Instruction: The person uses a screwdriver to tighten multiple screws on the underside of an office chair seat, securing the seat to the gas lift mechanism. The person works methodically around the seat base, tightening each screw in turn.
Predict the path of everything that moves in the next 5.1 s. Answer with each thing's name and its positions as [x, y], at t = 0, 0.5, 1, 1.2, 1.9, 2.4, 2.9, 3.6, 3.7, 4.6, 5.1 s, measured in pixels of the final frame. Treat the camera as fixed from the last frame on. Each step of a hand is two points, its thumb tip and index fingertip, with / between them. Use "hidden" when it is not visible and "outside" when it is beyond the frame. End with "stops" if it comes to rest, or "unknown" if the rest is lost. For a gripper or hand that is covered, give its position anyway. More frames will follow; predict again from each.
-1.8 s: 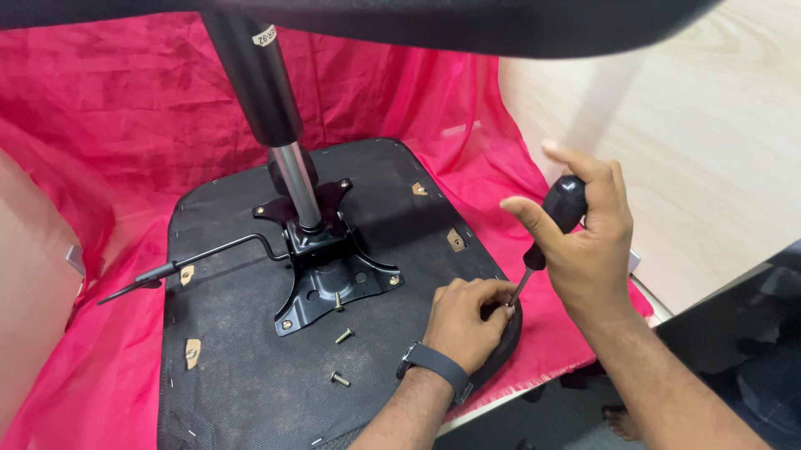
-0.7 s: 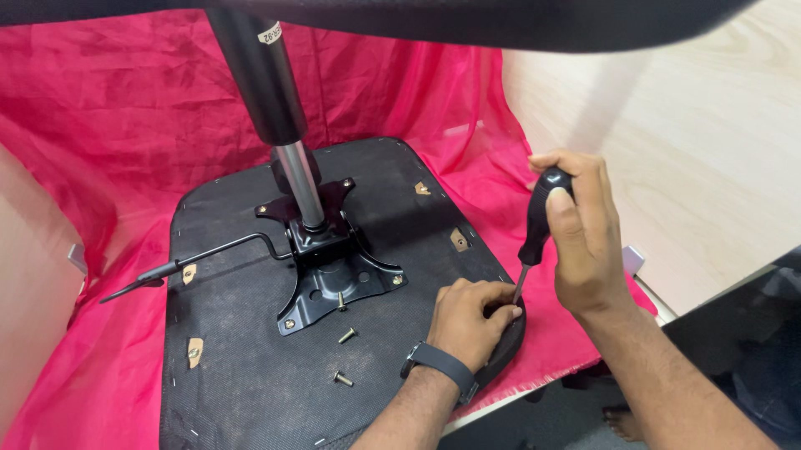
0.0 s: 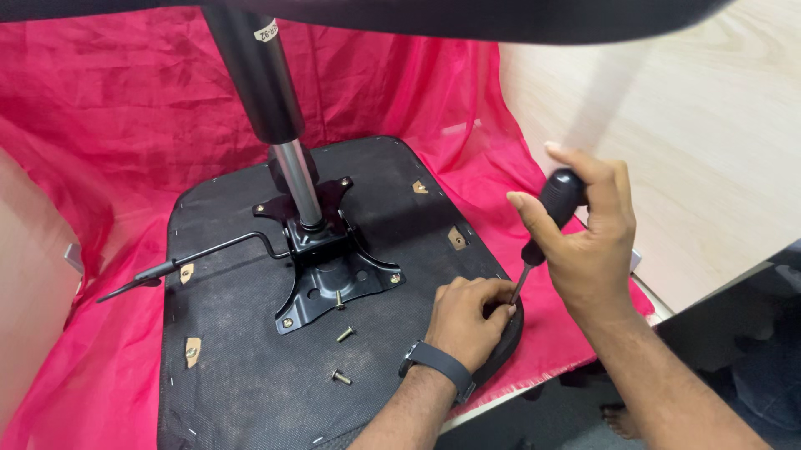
black-handled screwdriver: [542, 234] [545, 233] [546, 235] [537, 231] [544, 233] [528, 236] [529, 234] [513, 226] [510, 221] [527, 230] [521, 232]
right hand: [516, 199]/[556, 155] [518, 196]/[551, 164] [517, 195]/[555, 158] [547, 190]/[550, 144] [521, 197]/[551, 158] [486, 191]/[533, 141] [486, 187]/[521, 158] [512, 186]/[504, 149] [482, 198]/[517, 146] [517, 194]/[538, 155] [511, 194]/[524, 152]

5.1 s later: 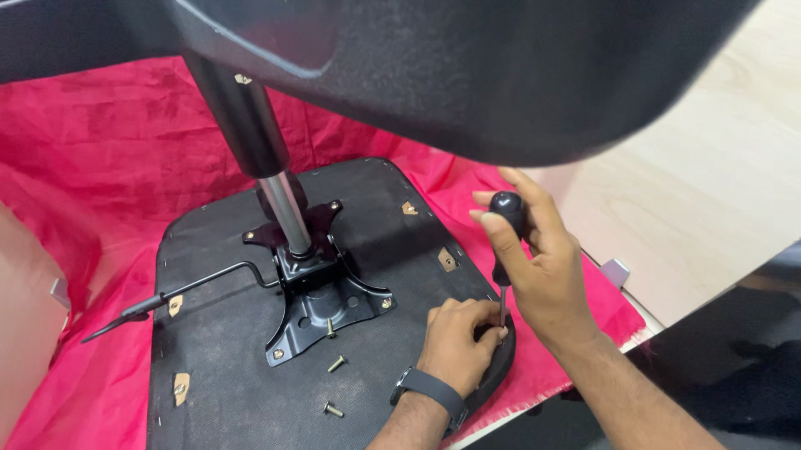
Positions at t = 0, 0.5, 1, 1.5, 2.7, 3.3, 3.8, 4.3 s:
black-handled screwdriver: [503, 259] [518, 269] [509, 272] [514, 270] [524, 271] [514, 263] [530, 260] [534, 271]
right hand: [491, 222]/[503, 179] [493, 243]/[518, 193] [481, 240]/[499, 182] [480, 238]/[501, 196] [509, 235]/[514, 191] [479, 229]/[509, 182] [506, 219]/[530, 175] [497, 223]/[530, 191]

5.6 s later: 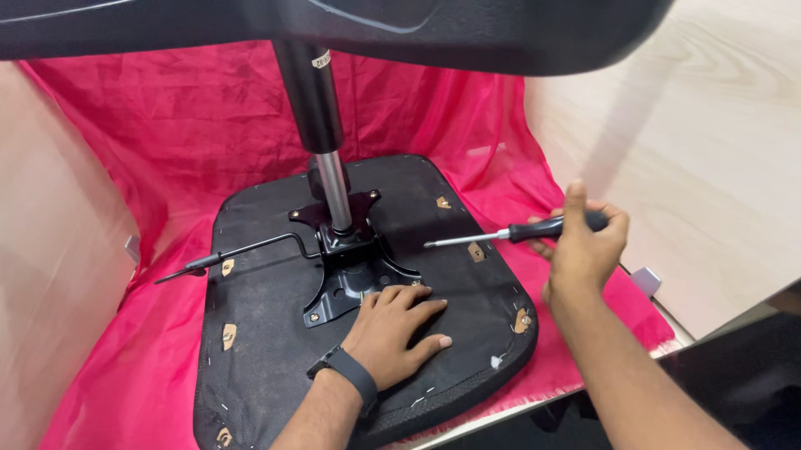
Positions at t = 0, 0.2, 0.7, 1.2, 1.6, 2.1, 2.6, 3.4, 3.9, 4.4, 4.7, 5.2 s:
black-handled screwdriver: [523, 233] [480, 272] [483, 265] [469, 260] [475, 256] [473, 256] [471, 262] [468, 272] [468, 275] [467, 275] [472, 277] [421, 261]
left hand: [448, 342]/[443, 301] [430, 326]/[430, 313] [414, 294]/[415, 285] [417, 290]/[415, 290] [420, 286]/[415, 290] [393, 323]/[394, 310] [378, 315]/[385, 308] [362, 304]/[367, 294] [358, 300]/[359, 289] [363, 304]/[363, 305] [339, 302]/[334, 296] [292, 355]/[293, 348]
right hand: [576, 184]/[587, 207] [519, 233]/[531, 250] [538, 238]/[532, 256] [511, 222]/[514, 236] [497, 229]/[528, 224] [497, 231]/[526, 225] [493, 243]/[532, 243] [490, 250]/[516, 236] [489, 252]/[517, 236] [489, 252]/[517, 237] [494, 249]/[526, 233] [449, 233]/[484, 221]

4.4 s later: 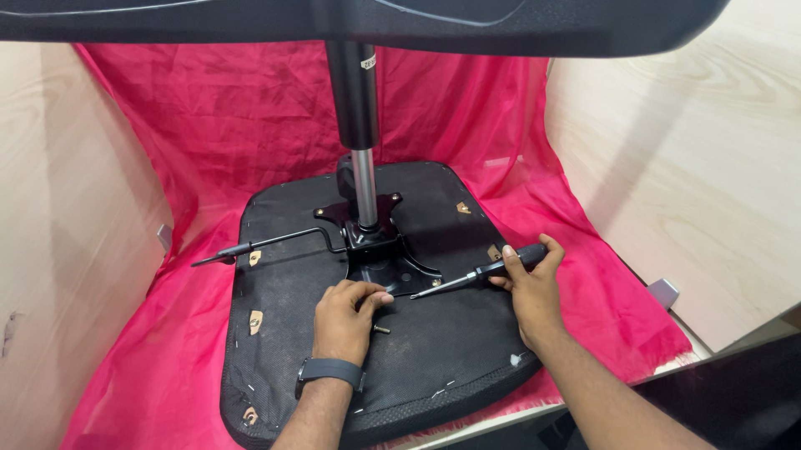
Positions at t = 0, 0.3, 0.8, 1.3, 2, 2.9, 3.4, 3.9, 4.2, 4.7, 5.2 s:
black-handled screwdriver: [486, 271] [490, 273] [442, 254] [413, 281] [410, 292] [425, 293] [399, 297] [358, 278] [325, 296] [231, 357] [233, 351]
small metal screw: hidden hidden hidden hidden [305, 316] [283, 373] [267, 413] [217, 403] [241, 412] stops
left hand: [384, 292]/[384, 293] [362, 286]/[357, 281] [315, 334]/[316, 328] [323, 306]/[310, 313] [303, 301]/[302, 305] [298, 293]/[297, 294] [281, 417]/[267, 408] [225, 405]/[217, 404] [243, 421]/[235, 412] [258, 414]/[239, 421] [265, 414]/[239, 425]
right hand: [509, 249]/[536, 236] [514, 246]/[546, 233] [472, 226]/[506, 218] [436, 252]/[474, 235] [453, 241]/[475, 237] [429, 269]/[463, 237] [428, 309]/[438, 278] [366, 257]/[378, 237] [330, 270]/[337, 244] [222, 337]/[225, 270] [222, 326]/[223, 263]

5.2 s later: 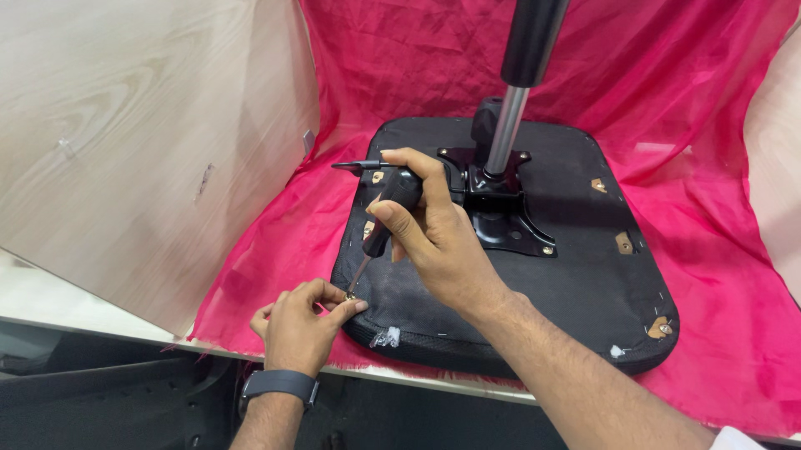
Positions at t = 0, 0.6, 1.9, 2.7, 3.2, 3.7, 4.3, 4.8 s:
black-handled screwdriver: [380, 233] [355, 218] [338, 232] [339, 224] [335, 228] [332, 224] [334, 230] [334, 207]
left hand: [367, 306]/[344, 308] [356, 305]/[344, 290] [363, 300]/[354, 278] [362, 302]/[353, 282] [365, 307]/[355, 284] stops
right hand: [381, 207]/[390, 154] [342, 200]/[342, 133] [308, 214]/[314, 147] [307, 215]/[311, 143] [298, 224]/[295, 145] [289, 216]/[300, 136] [286, 239]/[291, 176] [286, 202]/[288, 133]

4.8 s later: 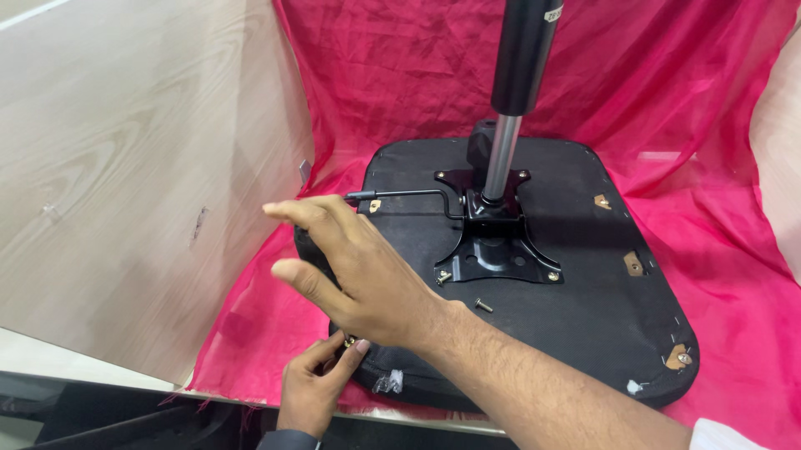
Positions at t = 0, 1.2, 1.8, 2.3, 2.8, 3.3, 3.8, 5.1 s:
black-handled screwdriver: [319, 270] [331, 277] [331, 264] [328, 263] [325, 272] [338, 278] [318, 275] [327, 273]
right hand: [268, 270]/[265, 200] [282, 305]/[289, 211] [283, 270]/[294, 183] [281, 269]/[296, 171] [285, 291]/[282, 208] [277, 287]/[308, 212] [265, 293]/[262, 215] [283, 263]/[262, 191]

